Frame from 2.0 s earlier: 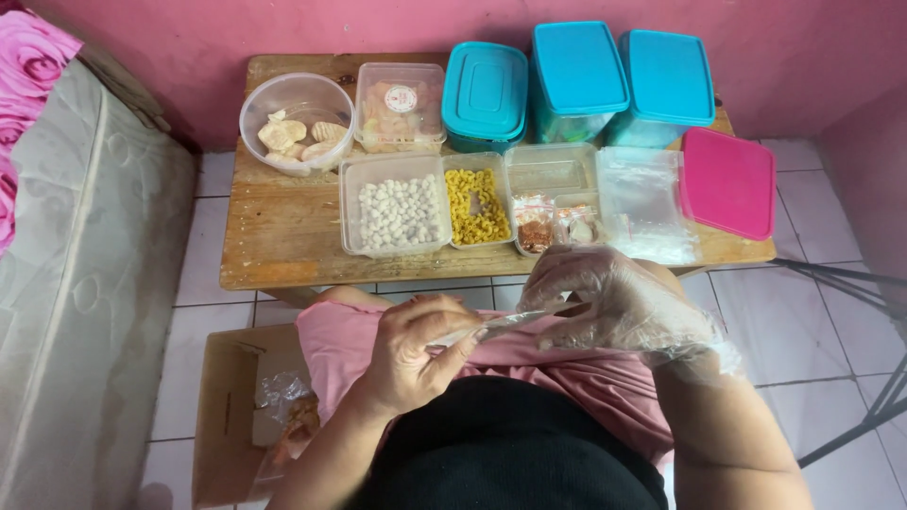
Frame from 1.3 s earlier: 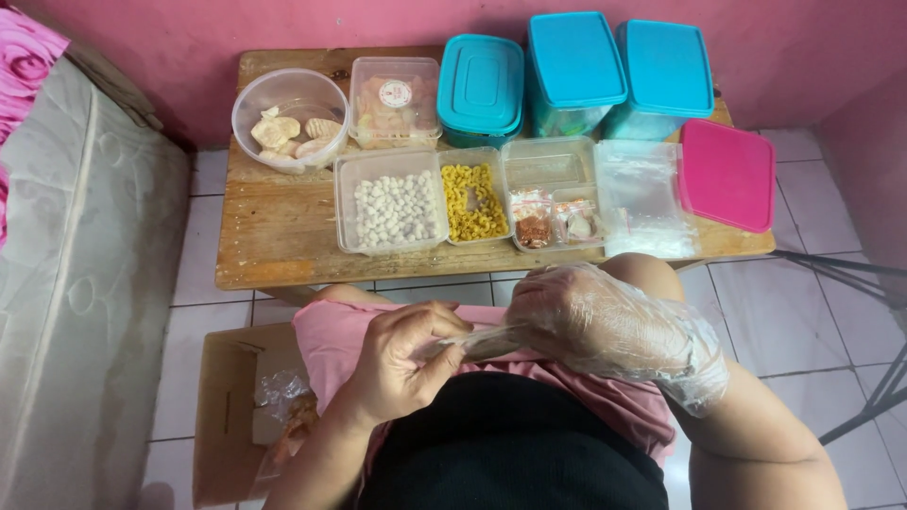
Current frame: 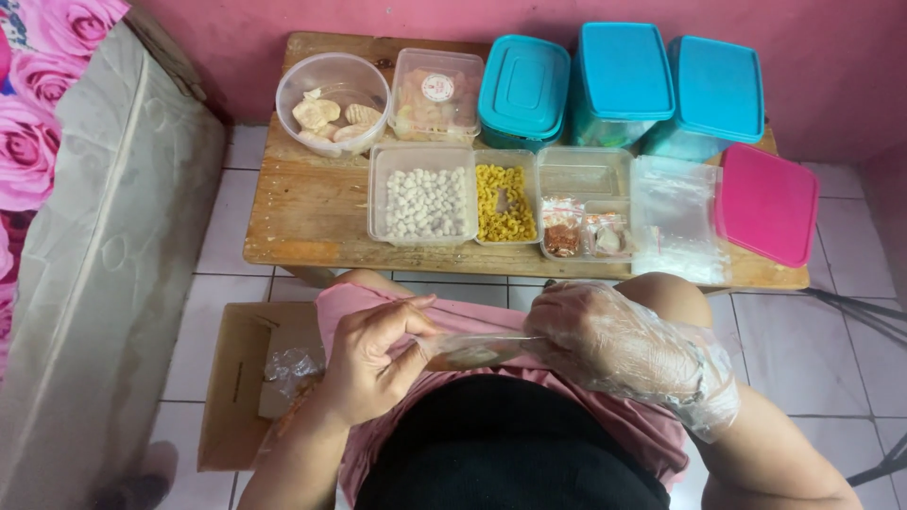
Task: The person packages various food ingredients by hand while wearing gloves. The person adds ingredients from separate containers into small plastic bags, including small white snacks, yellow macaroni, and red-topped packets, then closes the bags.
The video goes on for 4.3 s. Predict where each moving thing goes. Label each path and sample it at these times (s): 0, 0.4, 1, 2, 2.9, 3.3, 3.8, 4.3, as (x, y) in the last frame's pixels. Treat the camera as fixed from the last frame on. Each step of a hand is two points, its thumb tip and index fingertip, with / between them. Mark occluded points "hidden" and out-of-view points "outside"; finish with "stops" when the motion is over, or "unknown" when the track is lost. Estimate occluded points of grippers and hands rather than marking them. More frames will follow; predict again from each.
clear zip bag filled with snacks: (475, 351) (453, 358) (478, 356) (320, 438) (349, 409) (358, 403) stops
left hand: (438, 337)/(436, 342) (418, 337)/(412, 348) (427, 374)/(452, 359) (243, 452)/(252, 443) (306, 493)/(297, 466) (309, 487)/(296, 499) (301, 430)/(246, 460) (334, 344)/(312, 336)
right hand: (523, 340)/(540, 349) (541, 352)/(533, 344) (505, 347)/(497, 344) (568, 312)/(553, 295) (551, 301)/(540, 290) (555, 300)/(544, 290) (585, 304)/(579, 296) (701, 382)/(700, 376)

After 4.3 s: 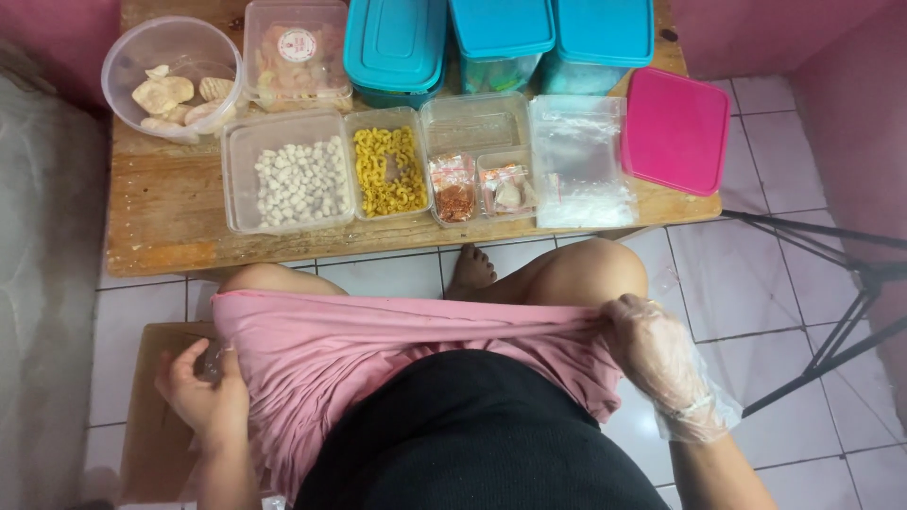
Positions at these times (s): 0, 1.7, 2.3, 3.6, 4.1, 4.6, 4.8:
short teal container with ridged lid: (395, 45) (395, 45) (390, 36) (394, 22) stops
right hand: (610, 328)/(609, 322) (601, 150)/(604, 146) (575, 154)/(577, 150) (581, 181)/(604, 164) (568, 180)/(619, 157) (586, 175)/(638, 149) (606, 169)/(621, 151)

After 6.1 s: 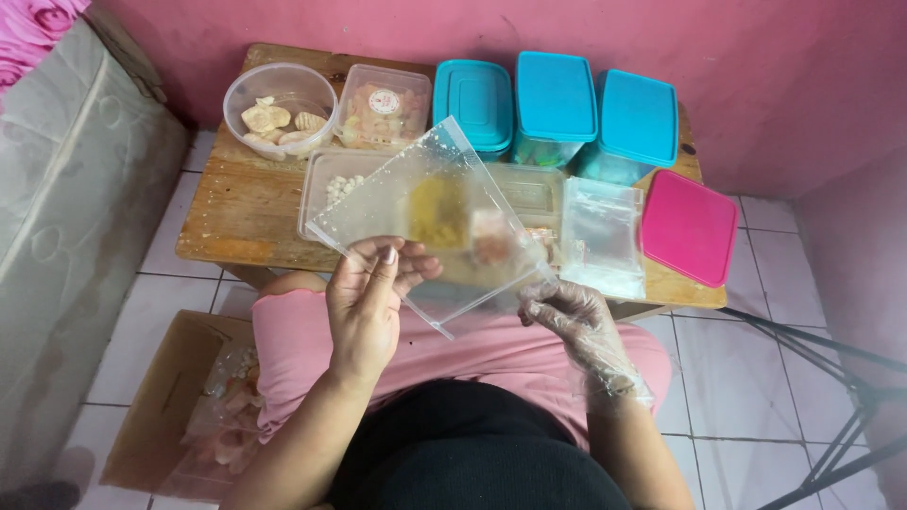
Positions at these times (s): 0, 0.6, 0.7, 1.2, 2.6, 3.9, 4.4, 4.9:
empty clear zip bag: (432, 227) (489, 245) (515, 272) (500, 342) (487, 321) (498, 276) (500, 270) (502, 266)
left hand: (388, 254)/(400, 243) (450, 333)/(449, 321) (470, 355)/(470, 324) (540, 421)/(523, 295) (519, 355)/(510, 300) (501, 314)/(509, 279) (489, 321)/(505, 304) (498, 323)/(514, 317)
right hand: (526, 306)/(526, 303) (576, 292)/(583, 292) (576, 297)/(588, 296) (522, 332)/(540, 332) (497, 359)/(477, 336) (496, 338)/(496, 315) (496, 345)/(512, 302) (501, 347)/(520, 298)

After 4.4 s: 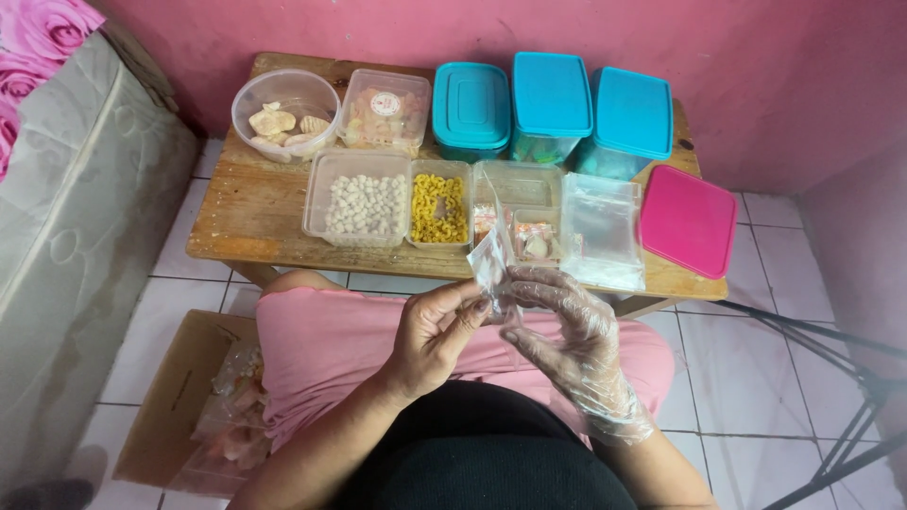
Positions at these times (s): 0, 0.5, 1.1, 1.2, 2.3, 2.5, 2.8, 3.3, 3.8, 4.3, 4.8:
empty clear zip bag: (493, 255) (494, 251) (493, 254) (519, 257) (488, 266) (478, 267) (454, 282) (435, 293) (444, 294) (440, 298) (449, 317)
left hand: (484, 307)/(500, 290) (492, 307)/(507, 300) (482, 303)/(477, 315) (465, 303)/(461, 315) (482, 304)/(475, 231) (526, 384)/(515, 257) (524, 350)/(496, 281) (498, 303)/(483, 263) (506, 318)/(520, 287) (506, 350)/(548, 295) (491, 361)/(520, 306)
right hand: (489, 326)/(504, 284) (494, 329)/(512, 280) (516, 288)/(506, 290) (529, 282)/(522, 286) (521, 279)/(498, 241) (517, 289)/(494, 252) (510, 314)/(491, 275) (519, 292)/(508, 265) (497, 329)/(471, 315) (448, 311)/(424, 300) (507, 325)/(479, 320)

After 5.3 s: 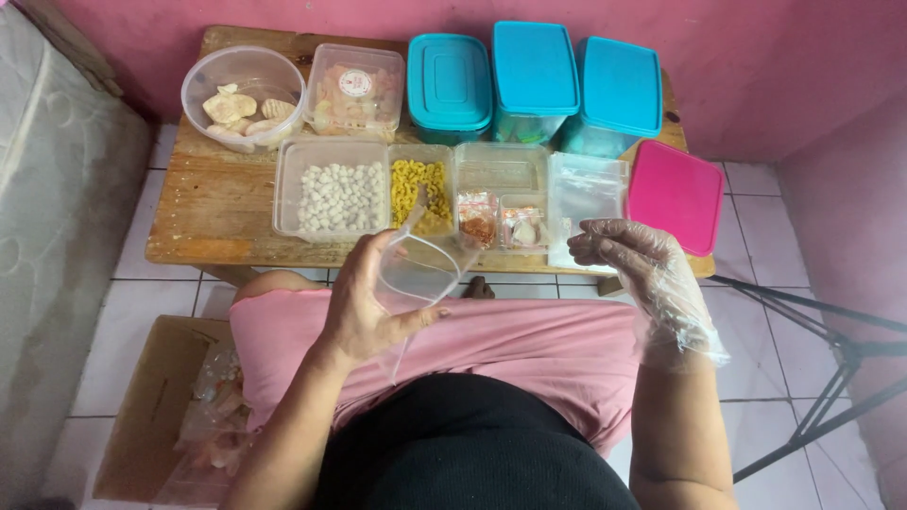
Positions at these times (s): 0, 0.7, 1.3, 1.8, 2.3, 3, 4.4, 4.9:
empty clear zip bag: (414, 280) (273, 252) (249, 259) (239, 261) (269, 228) (293, 246) (336, 245) (372, 246)
left hand: (443, 313)/(403, 234) (335, 256)/(231, 222) (294, 258)/(211, 231) (283, 263)/(202, 234) (313, 229)/(236, 205) (320, 241)/(276, 217) (366, 242)/(317, 212) (403, 259)/(349, 217)
right hand: (597, 247)/(584, 230) (505, 211)/(511, 217) (490, 211)/(488, 198) (479, 188)/(477, 173) (472, 196)/(470, 181) (448, 184)/(446, 176) (417, 220)/(410, 190) (407, 199)/(416, 200)

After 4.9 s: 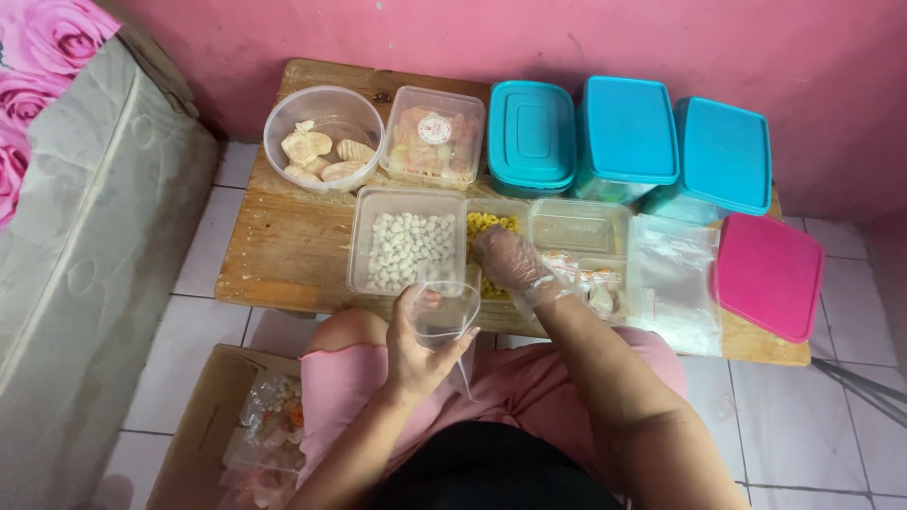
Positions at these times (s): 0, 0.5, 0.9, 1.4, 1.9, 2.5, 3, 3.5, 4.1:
empty clear zip bag: (444, 315) (461, 312) (464, 318) (467, 307) (470, 303) (476, 298) (445, 293) stops
left hand: (475, 331)/(422, 282) (493, 331)/(439, 275) (495, 337)/(440, 281) (495, 325)/(439, 273) (497, 317)/(439, 267) (499, 318)/(444, 262) (471, 320)/(428, 251) (457, 321)/(414, 257) (460, 323)/(417, 258)
right hand: (469, 248)/(478, 248) (480, 260)/(477, 260) (467, 241)/(468, 250) (489, 240)/(485, 228) (487, 231)/(482, 228) (513, 211)/(509, 202) (461, 244)/(467, 249) (477, 227)/(472, 219) (486, 264)/(487, 268)

